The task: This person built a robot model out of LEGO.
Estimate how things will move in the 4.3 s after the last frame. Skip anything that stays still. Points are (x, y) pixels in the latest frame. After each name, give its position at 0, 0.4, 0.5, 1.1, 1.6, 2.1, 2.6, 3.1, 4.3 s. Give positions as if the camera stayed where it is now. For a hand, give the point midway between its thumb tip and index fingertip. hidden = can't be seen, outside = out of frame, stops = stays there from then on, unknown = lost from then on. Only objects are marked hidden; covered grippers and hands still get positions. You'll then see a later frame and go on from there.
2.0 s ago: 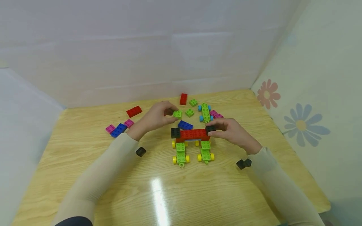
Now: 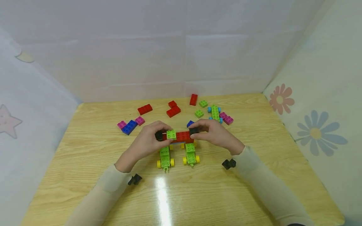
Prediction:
right hand: (185, 133) (185, 133) (185, 133) (188, 126) (191, 111) (193, 109) (193, 111) (193, 112) (189, 113)

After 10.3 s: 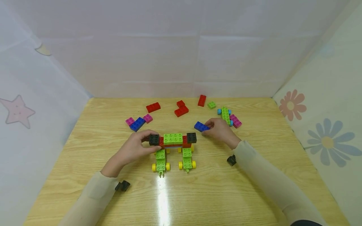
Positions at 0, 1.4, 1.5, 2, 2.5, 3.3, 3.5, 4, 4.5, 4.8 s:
LEGO robot assembly with green bases and yellow wheels: (174, 147) (186, 146) (187, 145) (189, 145) (188, 145) (188, 146) (188, 146) (188, 146) (190, 144) (192, 143)
small lime green square brick: (169, 139) (182, 138) (183, 138) (185, 139) (185, 140) (185, 141) (185, 141) (185, 141) (186, 139) (189, 136)
small lime green square brick: (178, 138) (191, 139) (192, 138) (194, 140) (194, 140) (193, 141) (194, 141) (194, 141) (195, 139) (198, 136)
blue rectangular brick: (202, 127) (188, 129) (189, 129) (190, 132) (190, 133) (189, 133) (190, 133) (190, 133) (191, 132) (194, 130)
left hand: (156, 143) (169, 141) (170, 140) (174, 138) (178, 134) (178, 135) (178, 135) (178, 135) (171, 131) (144, 120)
right hand: (199, 130) (187, 129) (188, 130) (188, 133) (188, 134) (189, 134) (189, 134) (189, 133) (191, 132) (194, 131)

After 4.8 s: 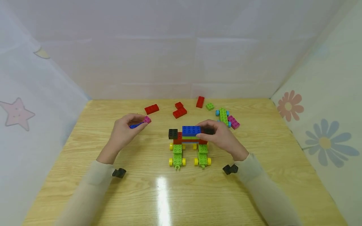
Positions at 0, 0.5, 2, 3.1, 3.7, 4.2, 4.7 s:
blue rectangular brick: (191, 131) (191, 131) (189, 132) (185, 136) stops
blue rectangular brick: (135, 126) (136, 125) (157, 119) (185, 128) (186, 130) stops
left hand: (142, 121) (128, 127) (148, 122) (176, 129) (175, 131) stops

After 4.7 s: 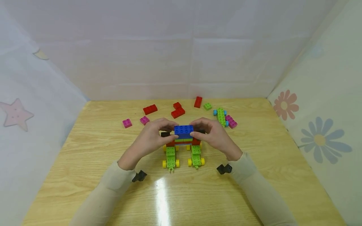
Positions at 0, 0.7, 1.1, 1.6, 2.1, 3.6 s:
LEGO robot assembly with green bases and yellow wheels: (183, 146) (183, 145) (183, 145) (181, 144) (178, 144) (173, 145)
small lime green square brick: (179, 140) (179, 140) (179, 139) (177, 139) (174, 139) (170, 139)
small lime green square brick: (188, 140) (188, 140) (187, 139) (185, 139) (183, 138) (178, 139)
blue rectangular brick: (184, 137) (184, 137) (183, 136) (181, 135) (179, 136) (174, 136)
blue rectangular brick: (184, 131) (184, 130) (183, 129) (181, 129) (178, 129) (174, 129)
left hand: (174, 132) (173, 132) (172, 131) (171, 132) (168, 132) (163, 132)
right hand: (186, 130) (185, 131) (184, 130) (182, 129) (185, 123) (193, 101)

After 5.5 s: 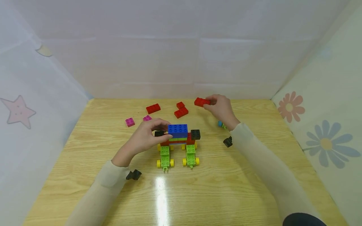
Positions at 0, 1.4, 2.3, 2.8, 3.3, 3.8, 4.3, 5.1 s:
red rectangular brick: (203, 102) (190, 125) (189, 126) stops
left hand: (167, 133) (170, 132) (177, 129) (178, 130) (177, 131) (176, 130) (177, 131) (175, 133)
right hand: (200, 102) (189, 124) (188, 127) (189, 127) (187, 128) stops

